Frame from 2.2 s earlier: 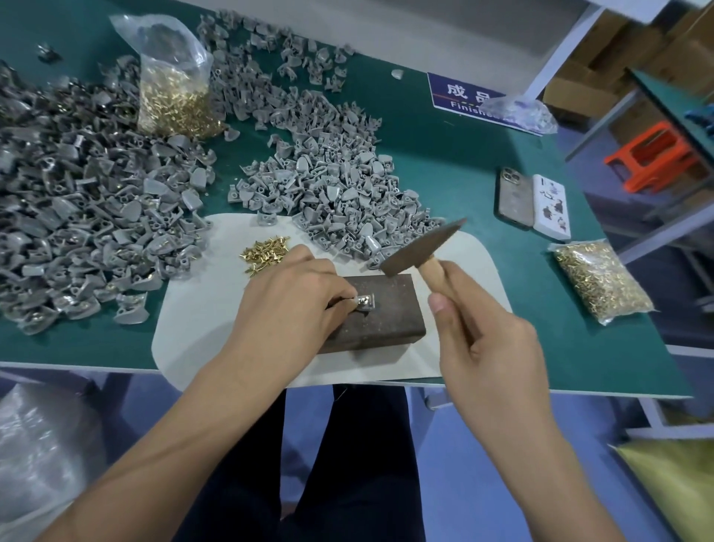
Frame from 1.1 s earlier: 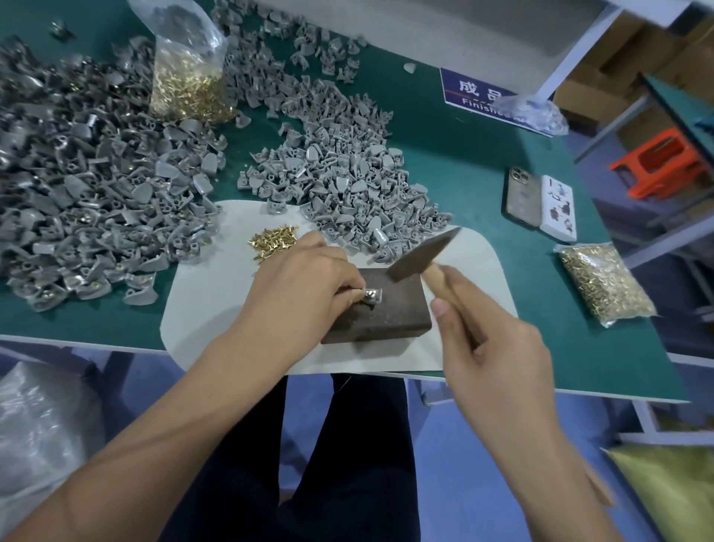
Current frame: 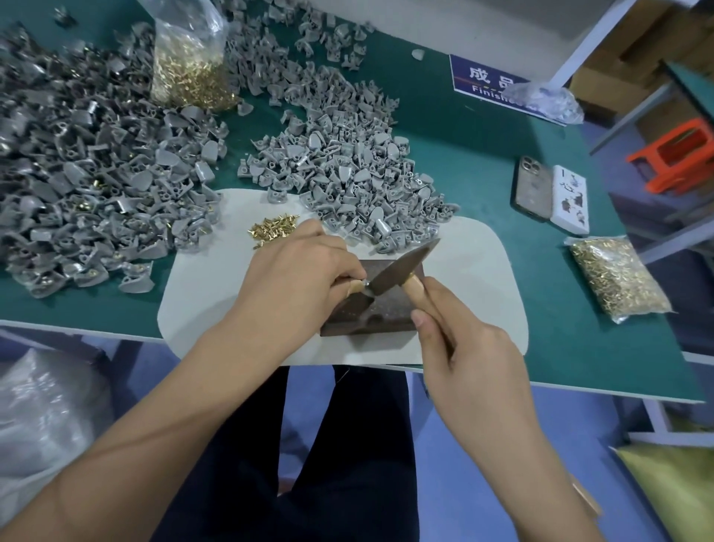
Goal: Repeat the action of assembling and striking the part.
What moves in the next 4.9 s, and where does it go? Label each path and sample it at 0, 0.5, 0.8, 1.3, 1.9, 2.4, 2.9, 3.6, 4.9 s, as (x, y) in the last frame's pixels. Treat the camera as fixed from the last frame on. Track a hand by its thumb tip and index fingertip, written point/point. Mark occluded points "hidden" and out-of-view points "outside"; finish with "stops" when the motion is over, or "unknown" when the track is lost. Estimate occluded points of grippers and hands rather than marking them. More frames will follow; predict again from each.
wooden-handled hammer: (426, 306) (497, 301) (469, 306) (487, 355) stops
small grey plastic part: (366, 288) (376, 283) (365, 276) (129, 223) hidden hidden hidden hidden hidden
small grey plastic part: hidden hidden hidden hidden hidden (300, 191) (380, 285) (369, 291) (371, 291)
small brass rivet: hidden hidden hidden (286, 255) (330, 238) (371, 223) (372, 249) (375, 283) (372, 288)
left hand: (368, 282)/(367, 271) (367, 283)/(363, 282) (351, 284)/(348, 284) (152, 208)/(147, 211) (232, 215)/(236, 203) (298, 192)/(298, 186) (386, 279)/(386, 280) (358, 295)/(369, 288) (362, 296)/(367, 292)
right hand: (422, 314)/(415, 280) (500, 320)/(501, 280) (470, 326)/(464, 291) (296, 251)/(291, 250) (281, 256)/(276, 248) (381, 229)/(372, 217) (414, 297)/(426, 270) (377, 286)/(393, 265) (380, 292)/(375, 290)

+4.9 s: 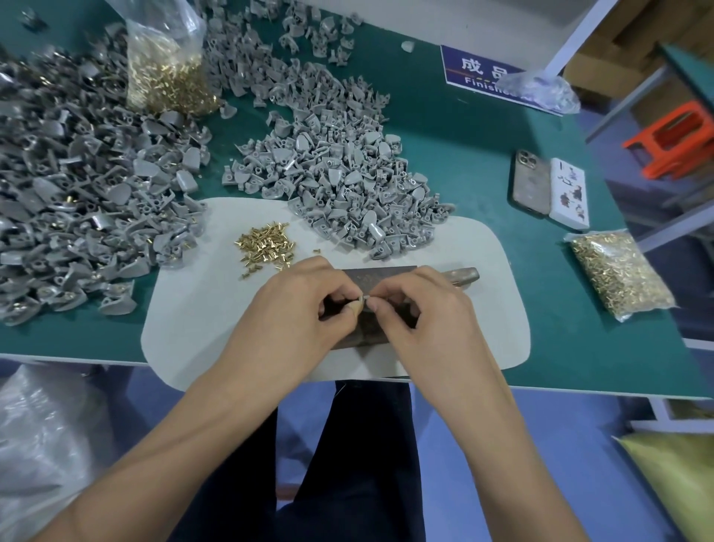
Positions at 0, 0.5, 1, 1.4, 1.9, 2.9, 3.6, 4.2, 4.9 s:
wooden-handled hammer: (462, 278) (462, 278) (462, 278) (462, 278) (500, 300) (430, 324) (435, 323) (457, 319) (426, 325)
right hand: (375, 303)/(370, 302) (381, 307)/(372, 310) (377, 301)/(382, 312) (382, 301)/(377, 290) (508, 304)/(494, 317) (440, 326)/(420, 295) (447, 327)/(428, 293) (470, 325)/(448, 291) (432, 331)/(412, 302)

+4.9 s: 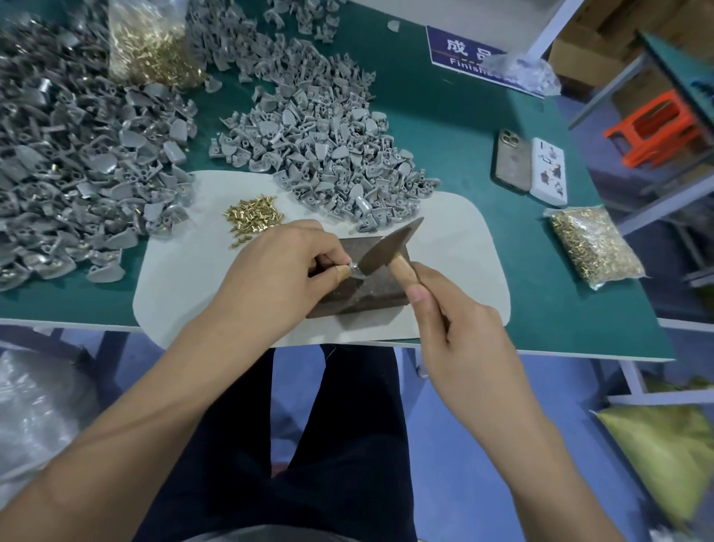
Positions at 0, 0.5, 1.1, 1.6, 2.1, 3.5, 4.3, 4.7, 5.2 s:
wooden-handled hammer: (411, 280) (434, 266) (471, 257) (477, 333) stops
small grey plastic part: (356, 268) (360, 270) (360, 271) (320, 264) (91, 215) hidden hidden hidden hidden
small grey plastic part: hidden hidden hidden hidden hidden (339, 195) (357, 255) (359, 263) (359, 265)
small brass rivet: (360, 267) (360, 268) (360, 269) (320, 263) hidden hidden hidden hidden hidden
left hand: (345, 269)/(347, 269) (347, 272)/(350, 272) (347, 270)/(347, 270) (306, 274)/(302, 267) (112, 209)/(105, 210) (335, 198)/(346, 181) (350, 257)/(357, 260) (344, 256)/(320, 273) (337, 258)/(379, 253)
right hand: (416, 288)/(398, 264) (437, 275)/(420, 248) (474, 271)/(471, 241) (359, 252)/(350, 244) (227, 240)/(225, 240) (409, 247)/(405, 250) (393, 264)/(392, 266) (399, 272)/(398, 277) (410, 267)/(406, 261)

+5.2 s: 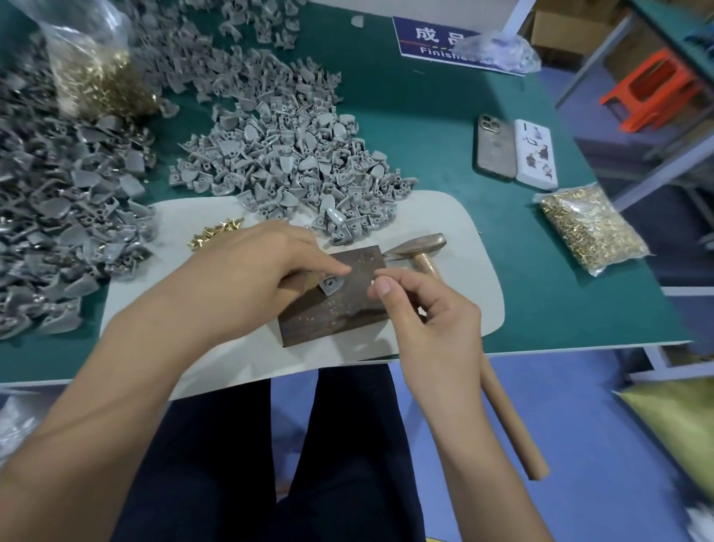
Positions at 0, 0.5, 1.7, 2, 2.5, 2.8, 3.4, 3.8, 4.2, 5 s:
wooden-handled hammer: (485, 371) (485, 371) (485, 371) (485, 371) (435, 288) (465, 260) (377, 301) (390, 297) (413, 273) (385, 305)
small grey plastic part: (330, 284) (335, 298) (331, 297) (329, 296) (338, 288) stops
small brass rivet: (374, 283) (334, 288) (328, 290) (327, 290) (338, 286) stops
left hand: (306, 280)/(350, 269) (332, 299)/(330, 290) (329, 299)/(320, 293) (326, 299)/(318, 295) (332, 292)/(322, 295) (326, 291)/(326, 286) (324, 295)/(324, 283) (325, 292)/(325, 285) stops
right hand: (383, 282)/(376, 277) (342, 284)/(335, 285) (351, 313)/(339, 306) (339, 282)/(336, 291) (427, 280)/(456, 281) (470, 262)/(462, 283) (399, 298)/(389, 313) (404, 300)/(401, 315) (429, 288)/(409, 291) (390, 319)/(387, 331)

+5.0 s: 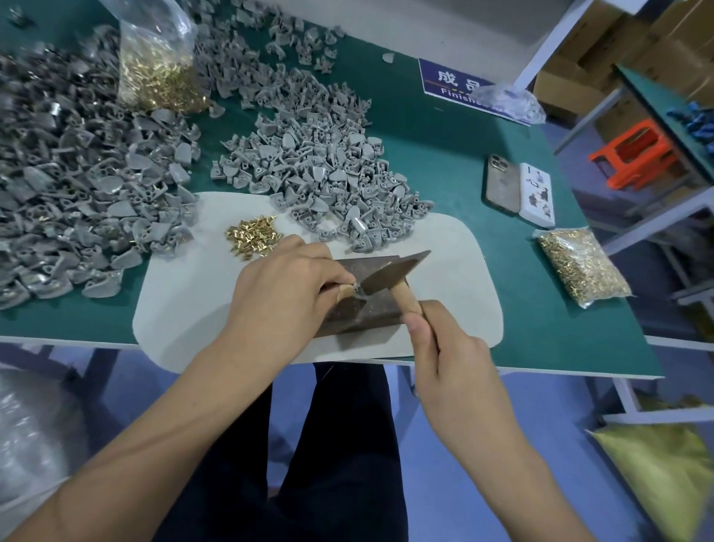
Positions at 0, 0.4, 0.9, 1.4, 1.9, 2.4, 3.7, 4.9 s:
wooden-handled hammer: (409, 305) (436, 305) (450, 296) (468, 332) stops
small grey plastic part: (360, 292) (364, 291) (352, 276) (217, 237) (107, 235) hidden hidden hidden
small brass rivet: (364, 288) (364, 288) (351, 273) hidden hidden hidden hidden hidden
left hand: (353, 288)/(353, 280) (355, 288)/(354, 282) (337, 283)/(340, 288) (219, 243)/(224, 244) (105, 225)/(103, 223) (207, 224)/(208, 227) (252, 233)/(250, 233) (318, 238)/(318, 233)
right hand: (415, 316)/(405, 330) (449, 312)/(429, 300) (453, 305)/(447, 273) (235, 239)/(226, 228) (210, 199)/(193, 199) (294, 240)/(291, 238) (298, 229)/(287, 231) (375, 237)/(376, 237)

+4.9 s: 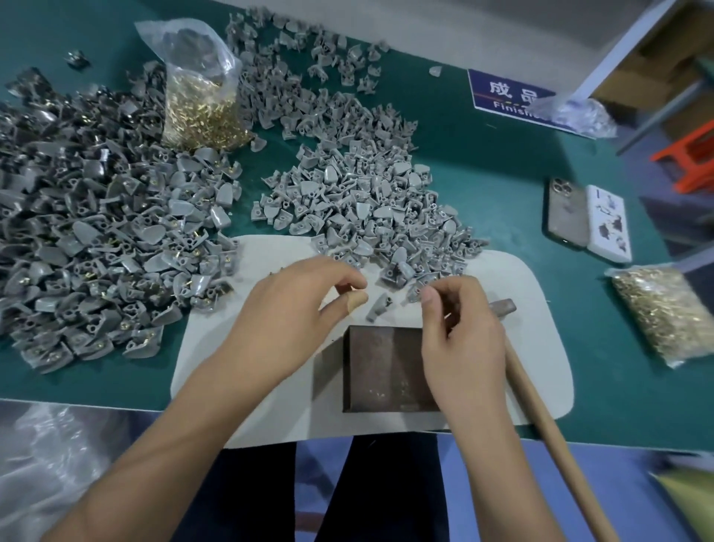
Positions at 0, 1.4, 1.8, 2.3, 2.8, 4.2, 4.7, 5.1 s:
wooden-handled hammer: (533, 402) (533, 402) (533, 402) (533, 402) (533, 402) (496, 390) (474, 391) (464, 397)
small grey plastic part: (379, 306) (404, 360) stops
left hand: (364, 295)/(364, 287) (400, 361)/(401, 352) (394, 362)/(395, 348) (391, 362)/(399, 352) (390, 360)/(397, 350) (397, 359)/(394, 350) stops
right hand: (428, 293)/(429, 295) (413, 359)/(406, 354) (408, 358)/(409, 360) (411, 357)/(412, 360) (417, 355)/(411, 367) (513, 420)/(485, 356) (496, 415)/(462, 360) (478, 421)/(448, 367)

